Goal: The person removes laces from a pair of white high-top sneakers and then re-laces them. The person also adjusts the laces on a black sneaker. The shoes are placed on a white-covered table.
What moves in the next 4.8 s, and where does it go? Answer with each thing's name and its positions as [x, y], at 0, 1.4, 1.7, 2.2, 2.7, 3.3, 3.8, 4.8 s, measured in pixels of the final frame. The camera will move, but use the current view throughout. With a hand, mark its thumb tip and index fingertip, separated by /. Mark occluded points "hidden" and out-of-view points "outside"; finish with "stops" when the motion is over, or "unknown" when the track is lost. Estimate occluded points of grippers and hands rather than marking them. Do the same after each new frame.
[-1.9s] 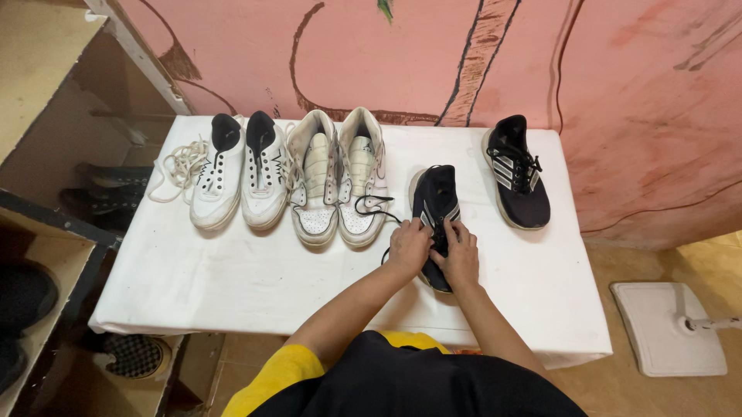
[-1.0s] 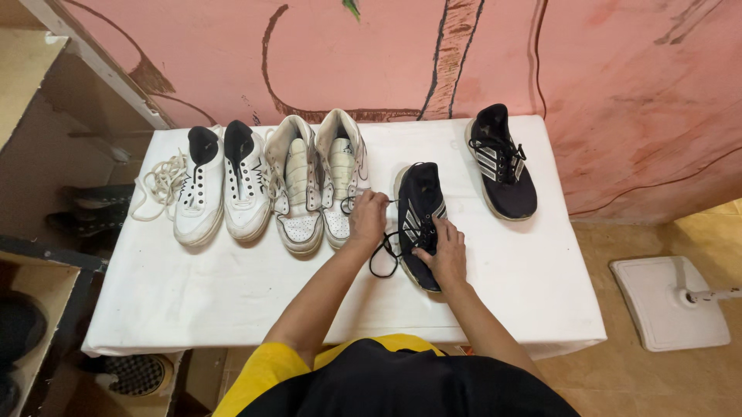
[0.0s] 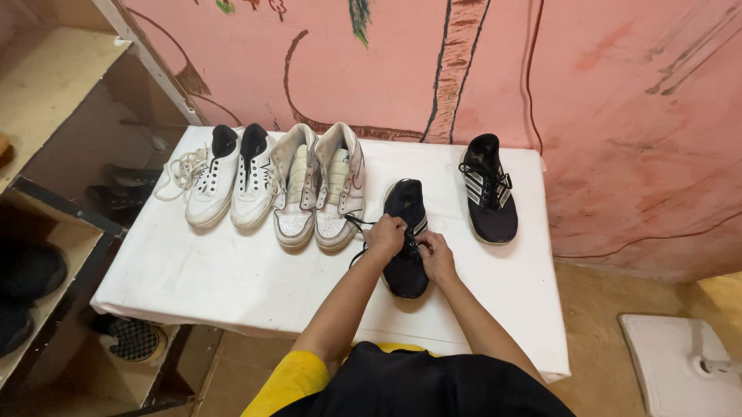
black shoelace: [388, 234] [384, 233] [384, 238] [384, 236] [383, 236] [388, 240] [408, 239] [404, 239]
left hand: [403, 227]/[405, 229] [392, 221]/[393, 227] [404, 228]/[405, 228] [410, 234]/[406, 237] [410, 238]/[409, 236] [409, 239]/[410, 231] [428, 263]/[398, 223] [422, 272]/[386, 217]
right hand: [420, 247]/[418, 239] [424, 230]/[424, 230] [423, 231]/[424, 228] [421, 232]/[421, 227] [421, 233]/[421, 226] [422, 240]/[420, 231] [442, 226]/[439, 226] [437, 258]/[439, 238]

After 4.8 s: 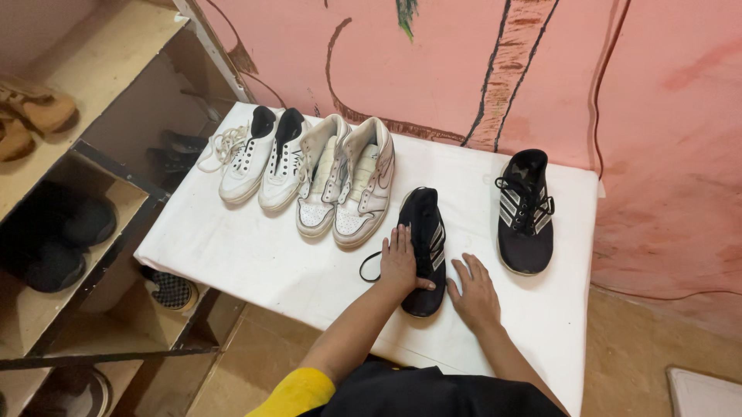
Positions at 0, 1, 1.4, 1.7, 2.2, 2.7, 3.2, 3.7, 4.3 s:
black shoelace: [415, 257] [415, 257] [415, 257] [415, 257] [415, 257] [428, 255] [445, 245] [438, 245] [446, 260]
left hand: [433, 292]/[405, 228] [429, 291]/[408, 230] [414, 291]/[410, 231] [405, 271]/[390, 241] [402, 248]/[403, 230] [396, 245]/[400, 225] [398, 244]/[399, 217] [404, 251]/[408, 229] [401, 251]/[408, 228]
right hand: [450, 282]/[456, 260] [451, 281]/[458, 261] [449, 282]/[456, 262] [450, 281]/[457, 261] [443, 285]/[446, 269] [455, 250]/[453, 252] [482, 248]/[475, 247] [441, 254]/[448, 247] [483, 267]/[490, 262]

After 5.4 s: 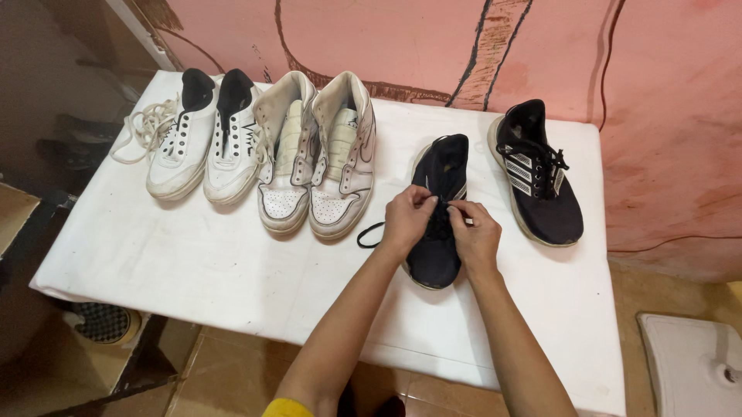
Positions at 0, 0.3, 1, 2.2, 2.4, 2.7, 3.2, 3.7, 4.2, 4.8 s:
black shoelace: [439, 218] [431, 215] [426, 213] [414, 211] [415, 218] [409, 227] [409, 224] [401, 246] [405, 240] [432, 217]
left hand: [434, 198]/[427, 196] [424, 204]/[426, 198] [422, 208]/[424, 199] [368, 194]/[375, 197] [387, 205]/[385, 211] [410, 236]/[399, 234] [403, 233]/[396, 234] [398, 277]/[390, 276] [387, 230]/[386, 226] [433, 202]/[438, 193]
right hand: [451, 207]/[451, 200] [439, 209]/[439, 205] [437, 213]/[435, 204] [432, 238]/[442, 221] [436, 246]/[446, 221] [438, 250]/[453, 217] [441, 252]/[451, 221] [444, 252]/[454, 220] [451, 247]/[460, 217] [467, 219]/[453, 196]

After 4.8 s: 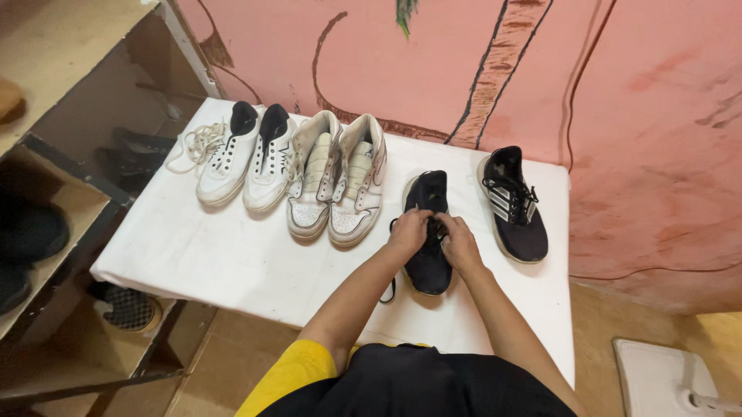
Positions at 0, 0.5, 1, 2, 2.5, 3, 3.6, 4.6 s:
black shoelace: [423, 232] [402, 245] [402, 245] [404, 231] [404, 232] [405, 236] [412, 230] [444, 229]
left hand: [425, 219]/[430, 213] [426, 220]/[424, 218] [426, 223]/[428, 224] [426, 223]/[425, 219] [428, 224]/[428, 222] [431, 228]/[429, 226] [430, 243]/[435, 223] [436, 266]/[414, 204]
right hand: [452, 235]/[441, 216] [429, 232]/[436, 228] [435, 237]/[441, 232] [432, 235]/[439, 231] [432, 234]/[437, 231] [437, 234]/[439, 230] [441, 234]/[443, 229] [465, 237]/[472, 223]

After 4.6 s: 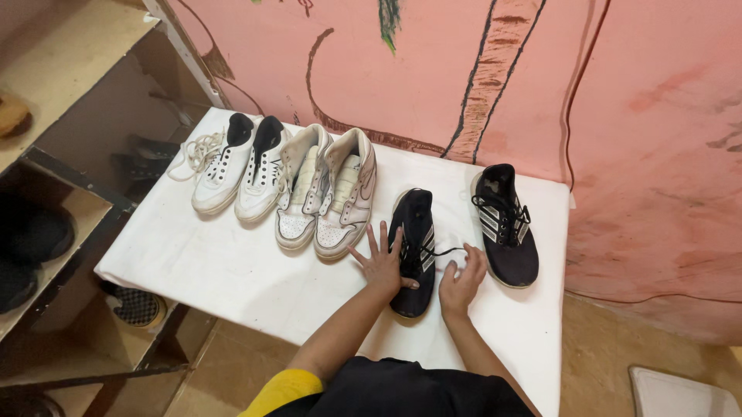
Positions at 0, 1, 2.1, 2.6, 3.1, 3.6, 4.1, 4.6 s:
black sneaker with white stripes: [413, 253] [414, 254] [414, 255] [404, 252] [399, 252] [397, 250] stops
black shoelace: [429, 254] [424, 257] [433, 250] [421, 256] [421, 255] [419, 253] [417, 255] [411, 248]
left hand: [419, 292]/[400, 227] [419, 294]/[400, 229] [400, 257]/[400, 258] [397, 250]/[409, 244] [400, 255]/[412, 249] [405, 246]/[402, 242] [407, 252]/[405, 249] [397, 241]/[397, 240]
right hand: [450, 264]/[458, 249] [434, 268]/[439, 252] [475, 256]/[480, 249] [397, 290]/[426, 252] [389, 287]/[425, 255] [388, 288]/[423, 256] [387, 289]/[423, 257] [385, 283]/[419, 264]

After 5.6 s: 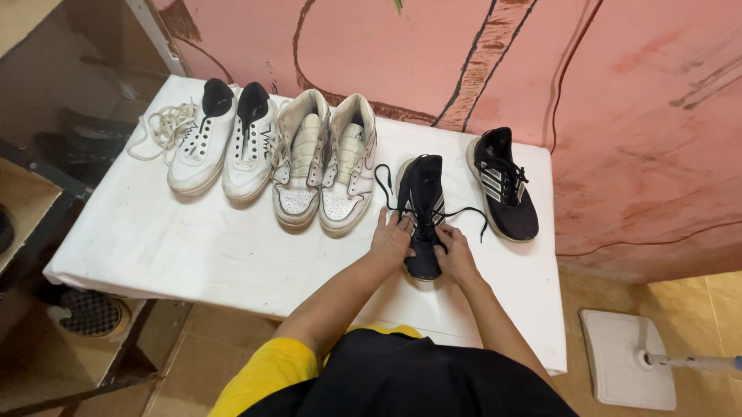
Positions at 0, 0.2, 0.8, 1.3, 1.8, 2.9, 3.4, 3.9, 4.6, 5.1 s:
black shoelace: [424, 214] [424, 214] [427, 218] [434, 219] [434, 223] [437, 209] [462, 211] [440, 203] [436, 200] [435, 205]
left hand: [411, 257]/[409, 219] [415, 256]/[411, 216] [430, 263]/[413, 220] [429, 261]/[412, 217] [437, 255]/[408, 212] [438, 254]/[412, 203] [451, 211]/[455, 202] [434, 189]/[434, 184] [428, 217]/[427, 203] [417, 217]/[434, 209]
right hand: [434, 247]/[436, 225] [447, 233]/[447, 214] [444, 233]/[449, 212] [461, 245]/[459, 239] [459, 246]/[456, 238] [466, 221]/[463, 216] [482, 222]/[471, 216] [444, 208]/[437, 208] [439, 206]/[431, 210] [439, 204]/[432, 207]

